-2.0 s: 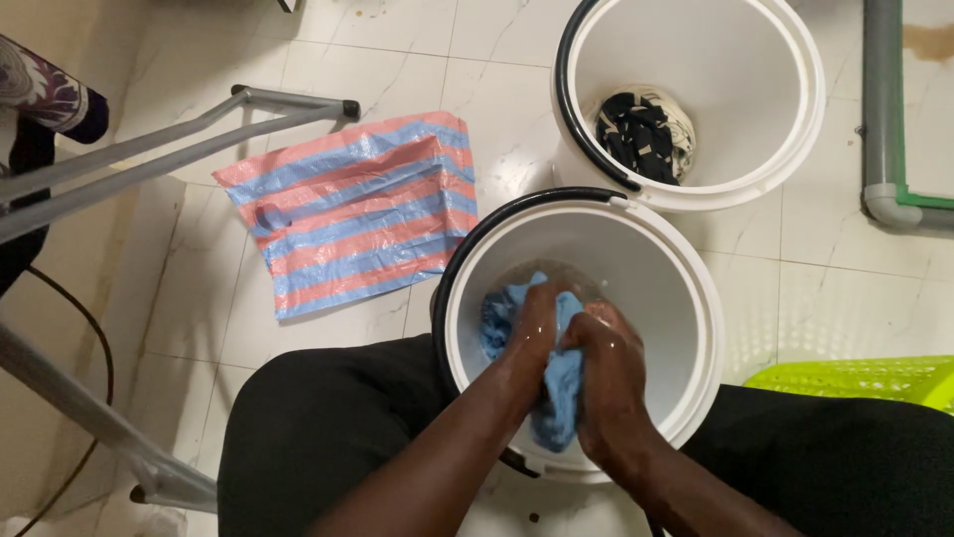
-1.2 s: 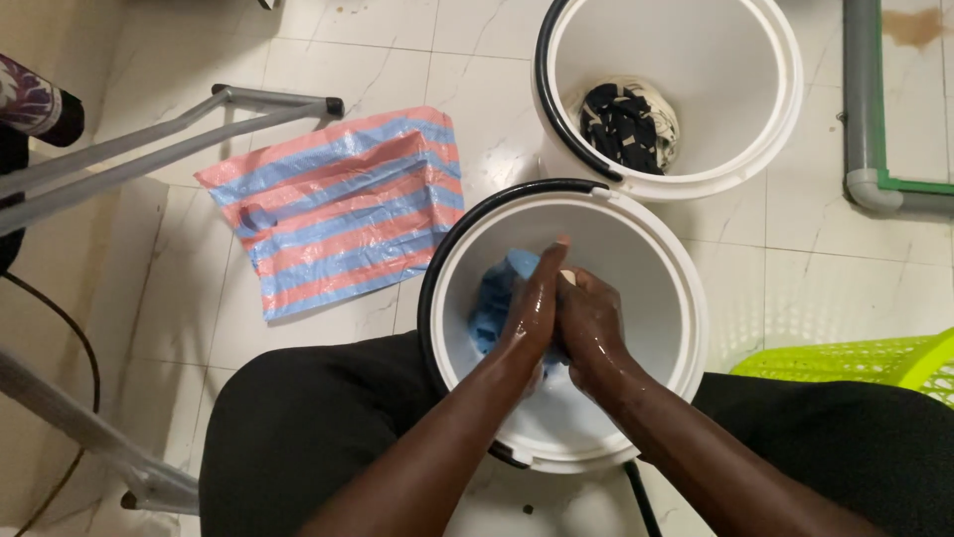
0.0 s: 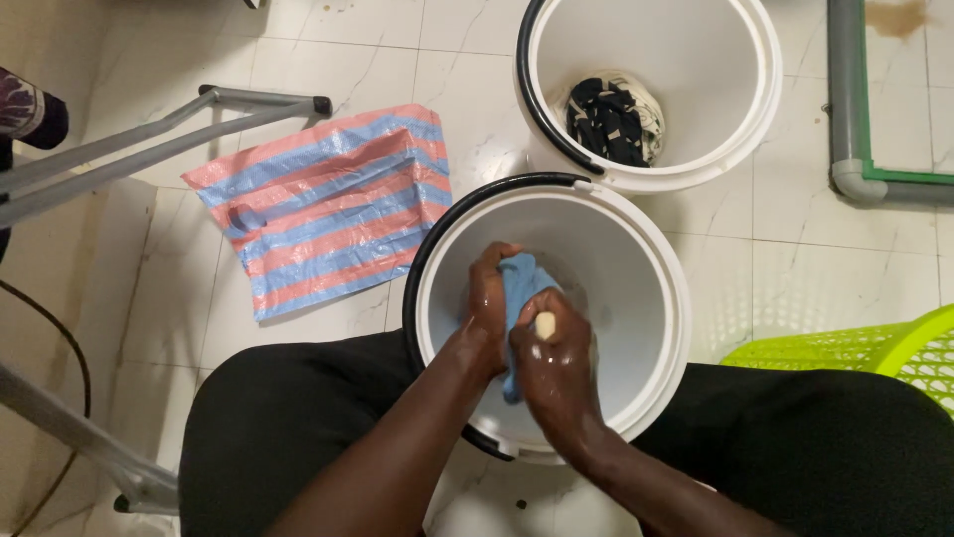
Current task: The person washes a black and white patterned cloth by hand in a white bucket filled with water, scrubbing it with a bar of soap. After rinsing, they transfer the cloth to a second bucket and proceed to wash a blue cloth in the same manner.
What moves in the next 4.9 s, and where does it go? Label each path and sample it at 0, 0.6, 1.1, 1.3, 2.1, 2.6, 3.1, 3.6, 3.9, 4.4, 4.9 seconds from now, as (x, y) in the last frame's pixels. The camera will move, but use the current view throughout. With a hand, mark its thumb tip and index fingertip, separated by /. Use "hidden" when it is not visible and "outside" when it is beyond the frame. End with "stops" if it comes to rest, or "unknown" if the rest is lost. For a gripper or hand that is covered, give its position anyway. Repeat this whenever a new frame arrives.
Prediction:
blue cloth: (522, 298) (529, 307) (550, 325) (533, 337) (483, 329) (528, 317) (555, 310) (550, 316) (541, 318) (545, 335) (539, 335)
cream bar of soap: (546, 324) (568, 325) (588, 327) (576, 291) (560, 312) (600, 243) hidden hidden hidden (594, 251) hidden
left hand: (519, 252)/(520, 284) (584, 307)/(583, 283) (540, 273)/(543, 285) (532, 277)/(522, 283) (559, 280)/(540, 283) (559, 259)/(550, 277) (551, 253)/(558, 261) (569, 238)/(573, 255) (553, 243)/(546, 263) (536, 270)/(547, 275) (539, 262)/(542, 252)
right hand: (519, 337)/(521, 344) (557, 237)/(561, 264) (551, 322)/(556, 316) (511, 317)/(523, 300) (515, 269)/(520, 283) (582, 226)/(574, 232) (576, 239)/(578, 264) (560, 260)/(572, 271) (539, 271)/(544, 295) (561, 256)/(560, 266) (541, 276)/(550, 292)

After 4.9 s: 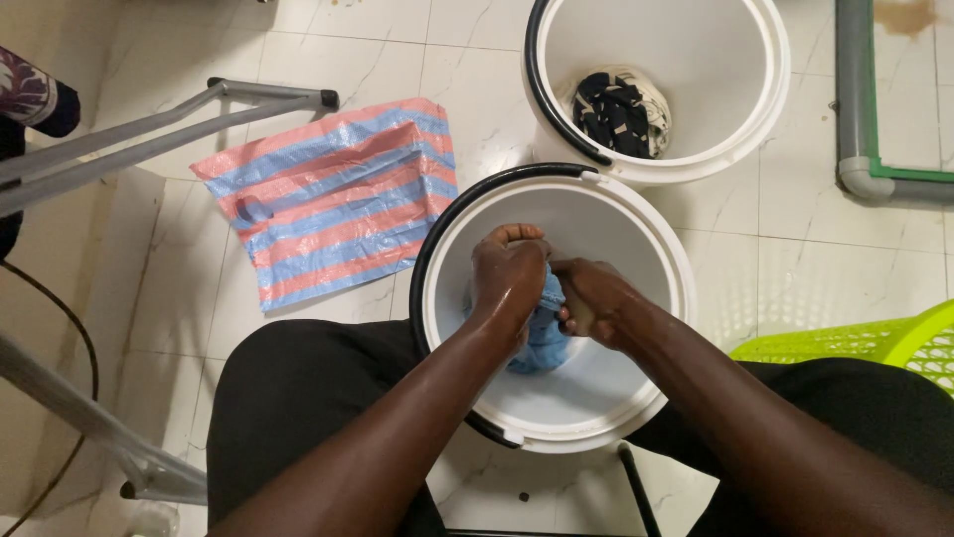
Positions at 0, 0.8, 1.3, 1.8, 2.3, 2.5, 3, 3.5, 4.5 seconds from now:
blue cloth: (543, 321) (545, 324) (502, 281) (568, 301) (512, 283) (534, 319) (537, 293) (505, 285) (533, 326)
cream bar of soap: hidden hidden (541, 336) (585, 260) (576, 262) (555, 259) (570, 236) (568, 246) (565, 264)
left hand: (544, 246)/(546, 237) (551, 268)/(562, 286) (548, 239)/(565, 268) (572, 244)/(587, 263) (562, 219)/(573, 236) (547, 211)/(559, 226) (549, 210)/(561, 224) (562, 219)/(576, 230) (596, 207)/(615, 217)
right hand: (545, 262)/(554, 279) (550, 247)/(561, 277) (494, 304)/(514, 338) (593, 203)/(574, 224) (542, 255)/(532, 246) (544, 225)/(546, 220) (567, 189)/(569, 206) (568, 201)/(554, 222) (549, 280)/(535, 243)

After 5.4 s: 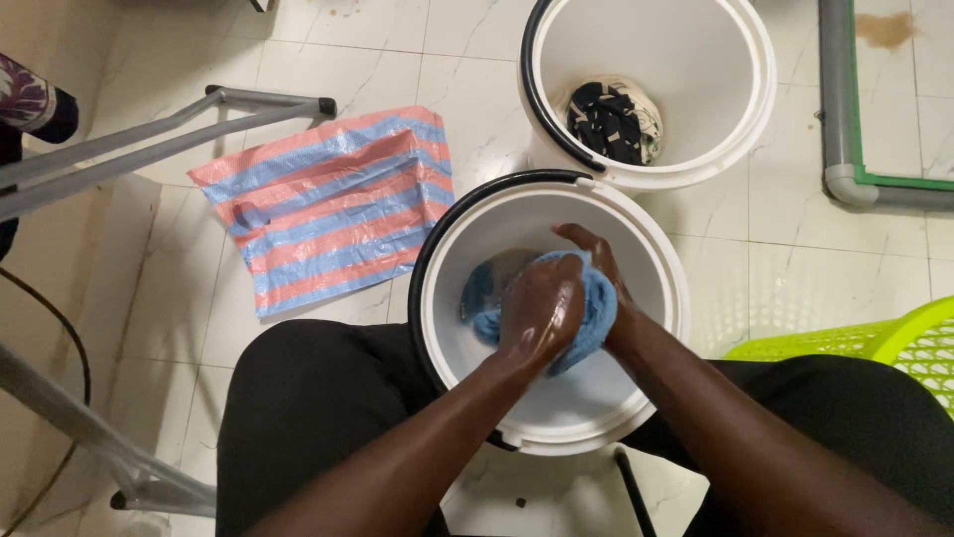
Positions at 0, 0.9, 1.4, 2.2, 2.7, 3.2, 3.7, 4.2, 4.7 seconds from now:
blue cloth: (566, 310) (510, 278) (555, 320) (502, 305) (566, 313) (544, 299) (526, 301) (530, 299) (502, 290)
cream bar of soap: hidden (525, 335) (570, 266) (575, 251) (588, 251) (604, 251) (585, 287) (539, 271) (548, 268)
left hand: (596, 254)/(589, 277) (543, 259)/(529, 262) (557, 287)/(559, 295) (557, 277)/(554, 278) (572, 291)/(583, 308) (580, 261)/(589, 273) (570, 241)/(584, 245) (534, 260)/(554, 272) (529, 238)/(551, 264)
right hand: (559, 240)/(552, 228) (490, 325)/(512, 337) (570, 232)/(564, 244) (544, 234)/(555, 252) (564, 279)/(557, 271) (577, 285)/(561, 240) (545, 322)/(540, 281) (509, 259)/(513, 262) (537, 258)/(518, 246)

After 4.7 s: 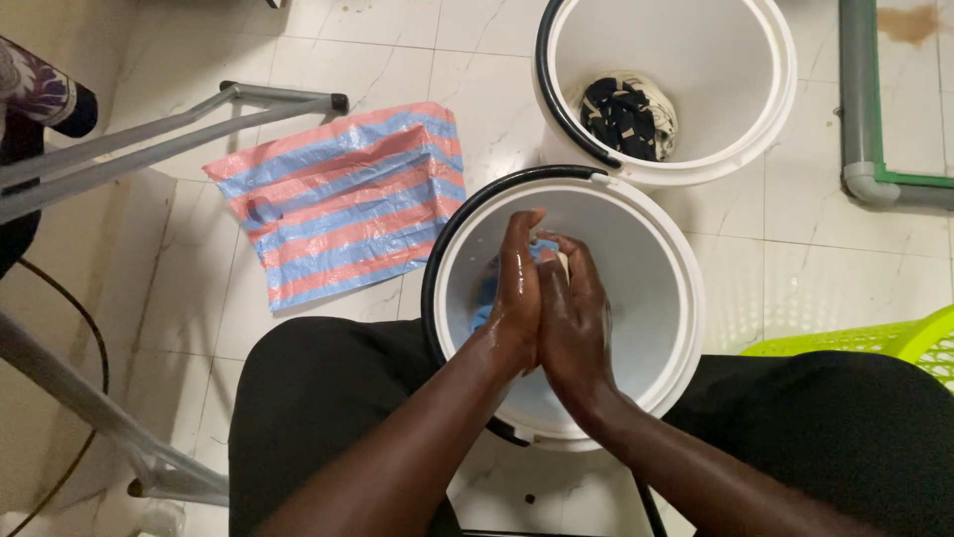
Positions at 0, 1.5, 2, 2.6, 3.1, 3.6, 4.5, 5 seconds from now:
blue cloth: (514, 286) (512, 294) (504, 300) (557, 283) (534, 317) (575, 328) (556, 317) (554, 335)
cream bar of soap: (562, 264) hidden (574, 264) (574, 271) (574, 277) (590, 263) (614, 243) hidden
left hand: (542, 234)/(564, 260) (613, 197)/(566, 233) (624, 203)/(597, 227) (589, 220)/(582, 240) (576, 230)/(580, 245) (612, 256)/(595, 294) (575, 270)/(553, 261) (585, 230)/(557, 263)
right hand: (551, 254)/(531, 242) (561, 233)/(560, 260) (546, 245)/(549, 264) (574, 214)/(570, 236) (531, 280)/(541, 285) (591, 230)/(590, 262) (579, 220)/(589, 257) (574, 330)/(548, 264)

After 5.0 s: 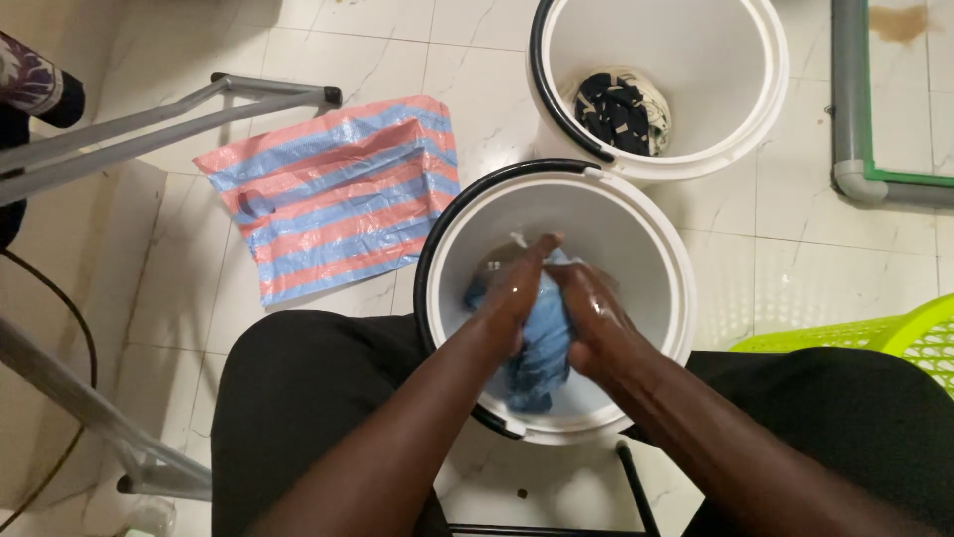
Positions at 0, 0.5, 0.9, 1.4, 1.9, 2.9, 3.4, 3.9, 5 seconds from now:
blue cloth: (540, 331) (544, 325) (558, 332) (520, 336) (552, 316) (555, 309) (520, 344) (558, 297) (546, 297)
cream bar of soap: hidden hidden hidden (566, 293) hidden hidden (560, 291) hidden (608, 261)
left hand: (569, 226)/(544, 259) (586, 281)/(569, 279) (586, 264)/(556, 282) (552, 260)/(537, 261) (588, 220)/(577, 268) (596, 239)/(608, 262) (570, 239)/(573, 277) (591, 284)/(566, 279) (508, 230)/(507, 259)
right hand: (558, 325)/(535, 260) (579, 238)/(564, 261) (560, 260)/(561, 261) (527, 261)/(537, 312) (558, 269)/(552, 260) (588, 294)/(578, 278) (533, 274)/(550, 302) (579, 245)/(574, 228) (588, 270)/(576, 224)

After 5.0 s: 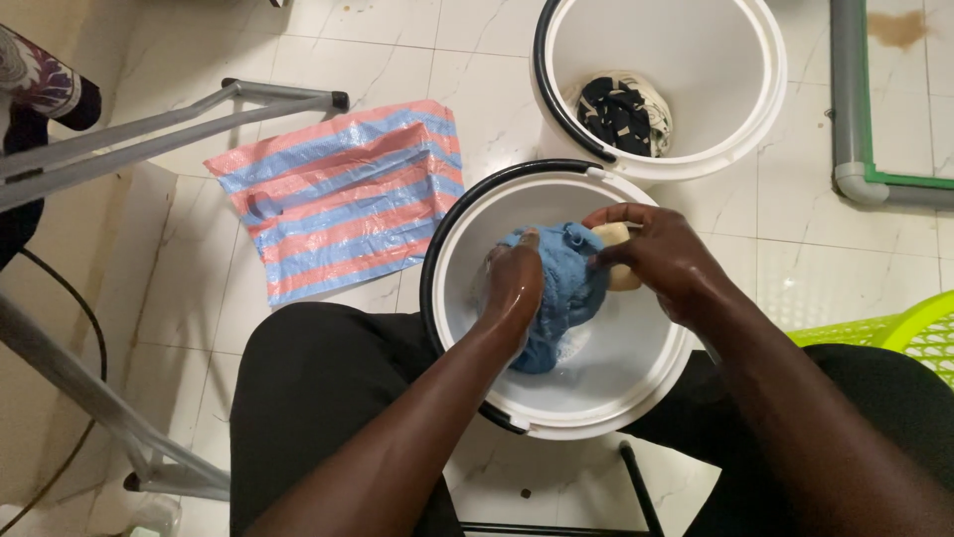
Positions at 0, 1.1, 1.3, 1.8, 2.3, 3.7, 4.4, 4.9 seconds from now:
blue cloth: (555, 291) (542, 284) (528, 303) (540, 282) (539, 306) stops
cream bar of soap: (616, 255) (617, 231) (588, 256) (513, 359) (578, 238) (591, 241) (582, 209) (570, 210)
left hand: (518, 226)/(517, 255) (564, 263)/(538, 262) (564, 282)/(559, 283) (553, 290)/(546, 272) (555, 289)/(544, 248) (524, 218)/(545, 238) (528, 248)/(529, 235) (530, 246)/(538, 235)
right hand: (597, 264)/(584, 219) (574, 219)/(581, 233) (549, 245)/(556, 258) (465, 337)/(491, 339) (564, 234)/(554, 235) (549, 235)/(566, 234) (551, 221)/(557, 221) (553, 241)/(550, 231)

